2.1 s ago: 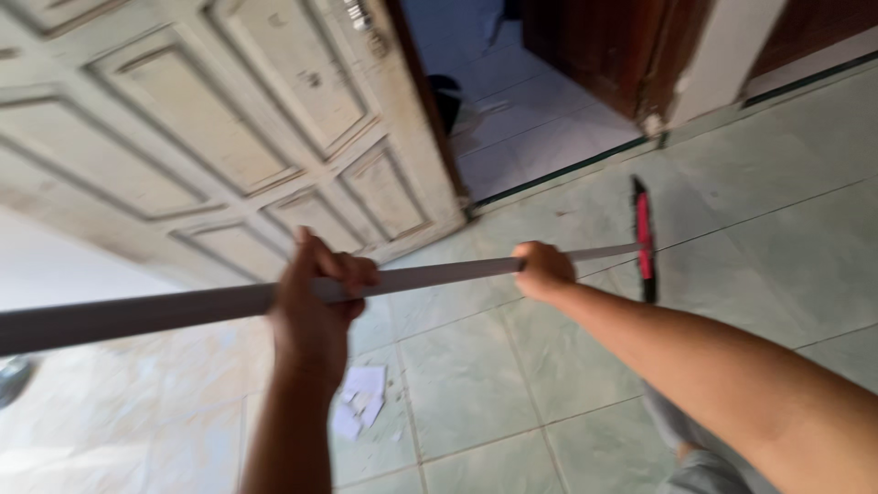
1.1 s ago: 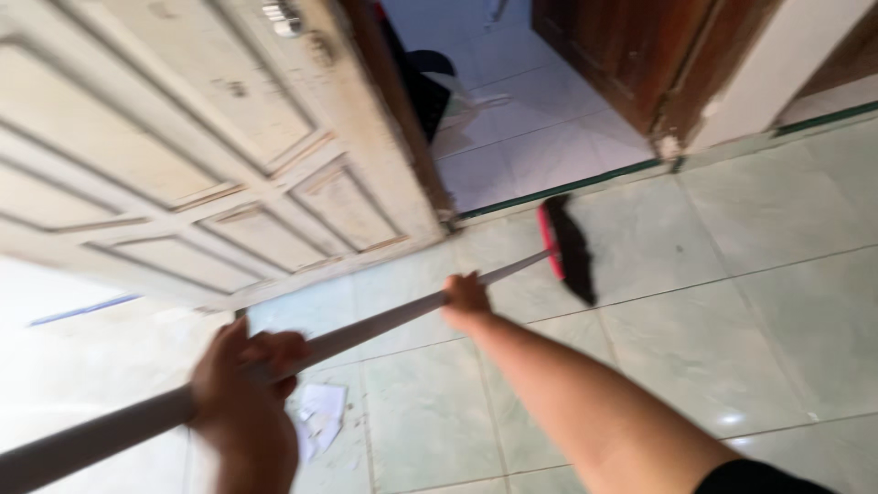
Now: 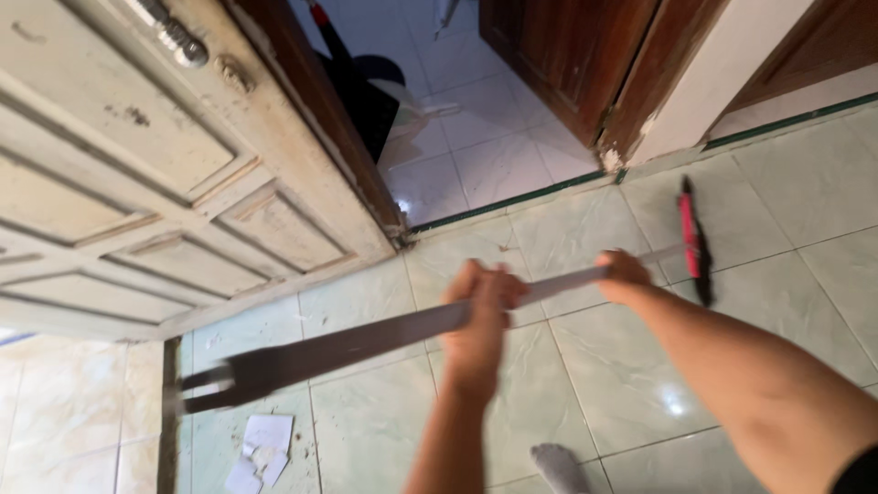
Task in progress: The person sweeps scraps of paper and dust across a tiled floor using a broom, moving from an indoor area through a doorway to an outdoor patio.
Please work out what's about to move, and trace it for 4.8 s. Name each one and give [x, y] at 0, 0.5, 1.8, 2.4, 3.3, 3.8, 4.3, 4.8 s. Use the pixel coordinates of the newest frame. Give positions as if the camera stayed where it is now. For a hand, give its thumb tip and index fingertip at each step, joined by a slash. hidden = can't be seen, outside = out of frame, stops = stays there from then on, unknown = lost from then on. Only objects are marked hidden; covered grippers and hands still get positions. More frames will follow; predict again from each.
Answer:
broom with gray handle and red head: [583, 277] outside outside [417, 411] outside outside outside outside
crumpled lilac paper scrap: [201, 404] [201, 404] [201, 404] [201, 404] [201, 404] [201, 404] [151, 438] [140, 426]
left hand: [498, 270]/[497, 295] outside unknown
right hand: [600, 277]/[598, 271] outside/[213, 493] outside [464, 358]/[469, 356] outside outside outside outside

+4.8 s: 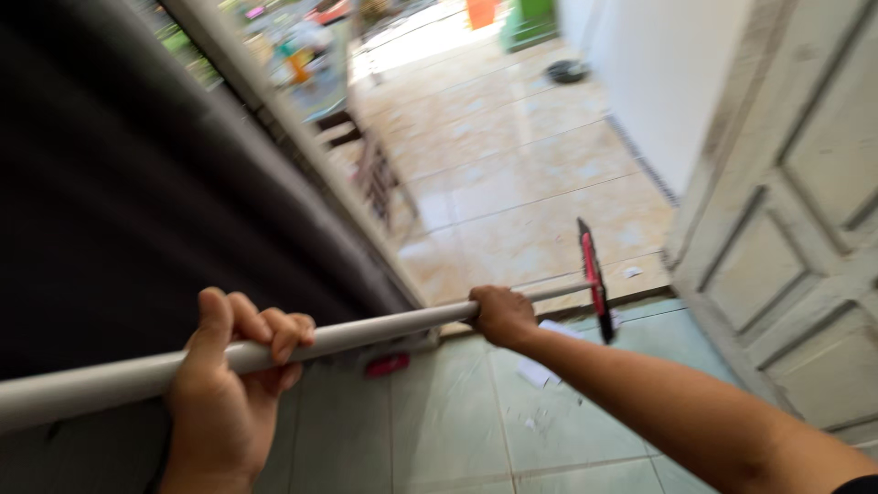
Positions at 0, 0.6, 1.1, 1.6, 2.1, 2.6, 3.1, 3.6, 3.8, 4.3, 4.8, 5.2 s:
broom with gray handle and red head: [453, 313] outside outside [558, 441] outside [594, 439] [584, 493] [585, 478] [586, 493] [581, 493] [549, 452] outside
large white paper scrap: [560, 331] [560, 331] [560, 331] [601, 208] [626, 168] stops
crumpled white paper scrap: hidden hidden hidden [597, 238] [592, 204] stops
crumpled lilac paper scrap: [625, 322] [652, 325] stops
right hand: [459, 321]/[473, 312] outside outside [554, 390]/[548, 394] outside [596, 400]/[585, 402] [581, 449]/[572, 446] [576, 424]/[568, 427] [583, 447]/[573, 448] [570, 438]/[555, 441] [536, 408]/[526, 411] [557, 465]/[548, 465]

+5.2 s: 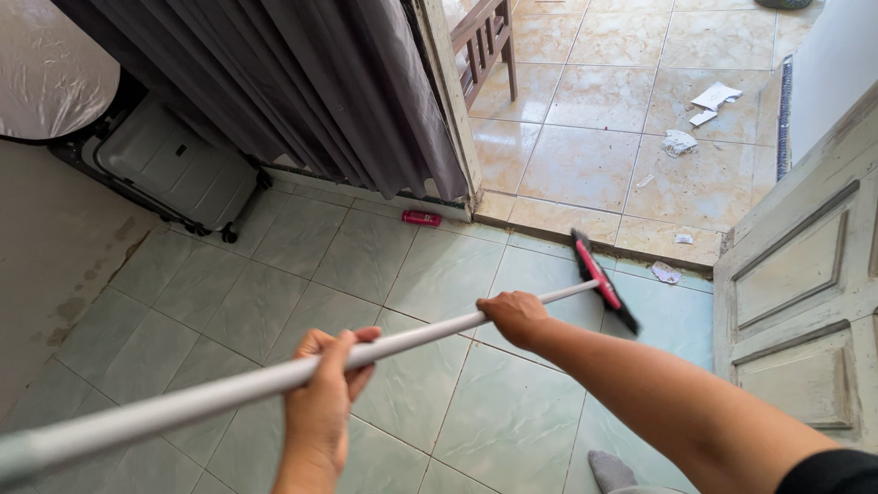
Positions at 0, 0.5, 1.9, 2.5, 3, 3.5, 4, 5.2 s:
broom with gray handle and red head: [466, 321] [461, 319] [418, 309] outside outside [415, 302] [343, 332] [405, 179]
left hand: [341, 333]/[341, 352] [308, 357]/[307, 376] [271, 364]/[272, 381] outside outside [287, 302]/[283, 320] [120, 443]/[112, 465] [272, 168]/[264, 179]
right hand: [494, 317]/[488, 315] [495, 309]/[484, 309] [456, 290]/[447, 290] outside outside [455, 309]/[443, 308] [377, 326]/[375, 321] [444, 194]/[448, 192]

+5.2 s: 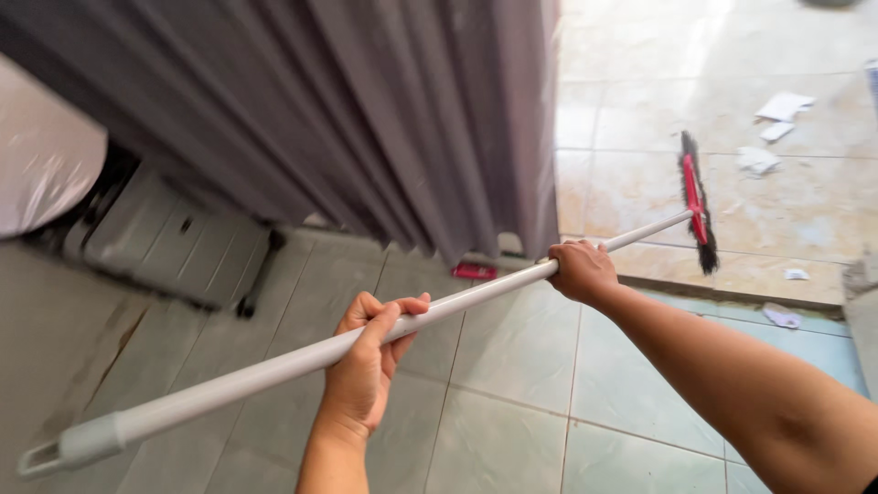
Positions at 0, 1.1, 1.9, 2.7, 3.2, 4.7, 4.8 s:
broom with gray handle and red head: [532, 274] [773, 293] [760, 281] [815, 38] outside outside outside
left hand: [394, 303]/[387, 322] [798, 112]/[763, 122] [793, 79]/[760, 93] outside outside outside outside
right hand: [549, 270]/[552, 266] [753, 313]/[741, 338] [739, 315]/[733, 334] [786, 105]/[787, 109] outside/[748, 17] [762, 28]/[768, 40] [753, 41]/[761, 53]

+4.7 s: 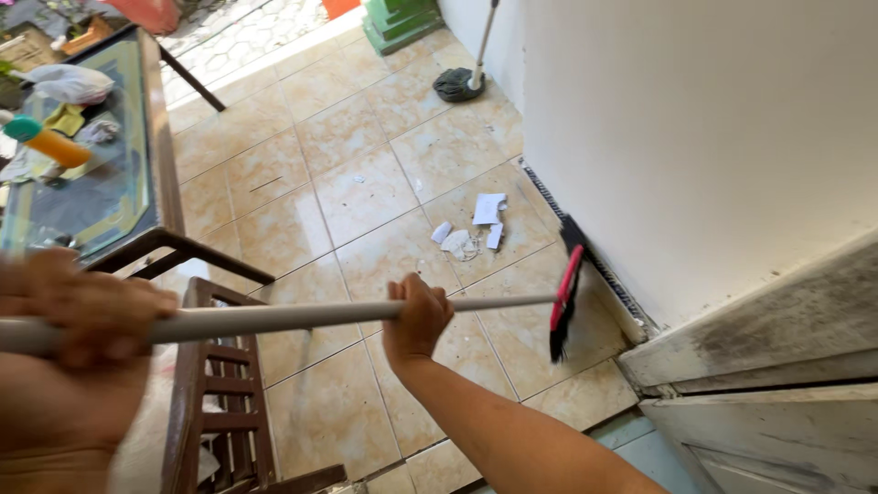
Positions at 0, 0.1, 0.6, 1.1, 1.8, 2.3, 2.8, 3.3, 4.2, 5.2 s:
broom with gray handle and red head: [370, 312] [382, 311] [367, 316] [301, 309] outside outside outside outside outside [259, 277]
crumpled white paper scrap: [458, 244] [458, 244] [458, 244] [458, 244] [458, 244] [458, 244] [458, 244] [458, 244] [458, 244] [381, 163]
left hand: [61, 267]/[73, 332] [168, 296]/[158, 346] [113, 273]/[120, 312] outside unknown
right hand: [388, 283]/[400, 298] [393, 283]/[406, 296] [391, 291]/[399, 303] [326, 304]/[347, 292] outside [371, 483]/[362, 485] outside outside [191, 467]/[167, 469] [294, 274]/[281, 282]

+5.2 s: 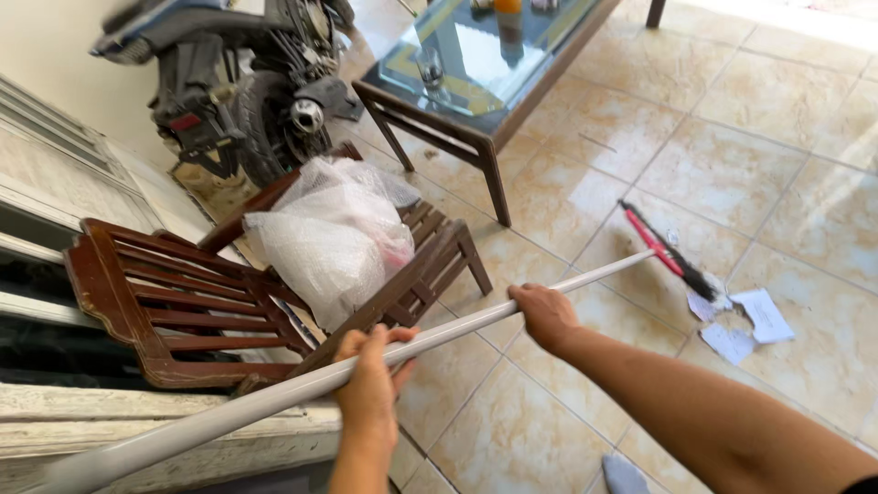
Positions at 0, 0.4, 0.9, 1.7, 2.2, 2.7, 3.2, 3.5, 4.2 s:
broom with gray handle and red head: [498, 312] [386, 299] [565, 192] [735, 167] [817, 198] [724, 330] [765, 7] [858, 141] [797, 44]
large white paper scrap: [763, 314] [763, 314] [763, 314] [763, 314] [763, 314] [763, 314] [785, 99] outside outside
small flat white paper scrap: [727, 342] [727, 342] [727, 342] [727, 342] [727, 342] [727, 342] [739, 201] hidden hidden
crumpled white paper scrap: [713, 290] [712, 272] [712, 272] [712, 272] [712, 272] [712, 272] [744, 113] [820, 23] hidden
crumpled lilac paper scrap: [701, 307] [701, 307] outside outside stops
left hand: [373, 318]/[376, 338] [267, 275]/[276, 296] [403, 171]/[413, 196] outside outside [806, 218]/[784, 196] outside outside outside
right hand: [524, 304]/[509, 297] [422, 306]/[410, 300] [567, 203]/[573, 195] [728, 194]/[741, 211] [782, 257]/[801, 258] [707, 387]/[693, 402] [753, 45]/[746, 69] [841, 196]/[837, 217] [784, 98]/[784, 98]

